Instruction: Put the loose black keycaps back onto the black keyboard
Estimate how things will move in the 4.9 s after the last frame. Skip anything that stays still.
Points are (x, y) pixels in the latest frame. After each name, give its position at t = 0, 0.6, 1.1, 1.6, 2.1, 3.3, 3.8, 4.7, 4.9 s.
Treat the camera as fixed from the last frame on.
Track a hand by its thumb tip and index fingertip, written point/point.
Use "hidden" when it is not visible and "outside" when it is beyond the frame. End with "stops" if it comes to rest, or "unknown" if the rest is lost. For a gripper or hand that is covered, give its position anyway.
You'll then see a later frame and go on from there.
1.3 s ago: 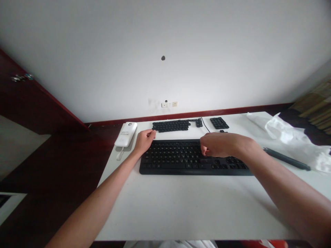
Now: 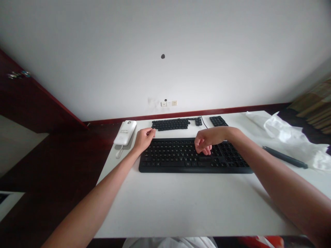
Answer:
small black keycap strip: (192, 119) (192, 119) (192, 119) (192, 119) (192, 119) (192, 119) (191, 119) (193, 122) (203, 134)
right hand: (199, 154)/(202, 155) (200, 155)/(202, 158) (189, 169)/(182, 171) (170, 182)/(150, 163) (148, 185)/(142, 167) (195, 115)/(192, 108) (192, 120)/(189, 116) (195, 123)/(193, 122) (202, 134)/(199, 133)

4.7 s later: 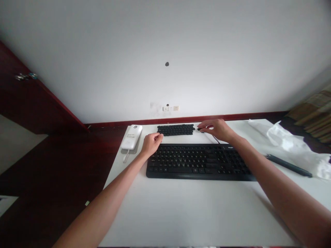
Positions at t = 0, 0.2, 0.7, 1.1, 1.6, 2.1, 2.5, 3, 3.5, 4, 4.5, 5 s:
small black keycap strip: (201, 129) (210, 141) (211, 146) (210, 147) (210, 146) (209, 147) (213, 142) (217, 141) stops
left hand: (163, 135)/(160, 143) (163, 135)/(160, 143) (163, 135)/(160, 144) (163, 135)/(160, 144) (163, 135)/(160, 144) (164, 135)/(160, 144) (163, 135)/(160, 144) (164, 136)/(159, 145) (178, 148)/(178, 144) (213, 173)/(210, 146) (217, 181)/(211, 147) (217, 174)/(209, 147)
right hand: (202, 129)/(199, 128) (209, 141)/(206, 139) (209, 146)/(206, 146) (209, 147)/(205, 147) (209, 146)/(205, 146) (209, 146)/(206, 148) (212, 142)/(208, 142) (213, 140)/(210, 139) (211, 141)/(208, 142) stops

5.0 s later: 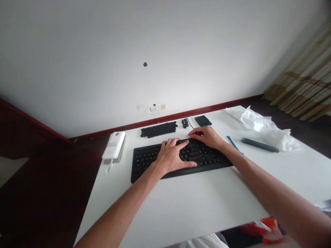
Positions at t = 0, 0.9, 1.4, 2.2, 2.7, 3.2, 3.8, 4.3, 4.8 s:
left hand: (197, 166)/(189, 141) (197, 168)/(187, 142) (196, 174)/(187, 142) stops
right hand: (191, 135)/(189, 136) (198, 135)/(195, 136) (194, 138)/(191, 138) (193, 140)/(191, 141) stops

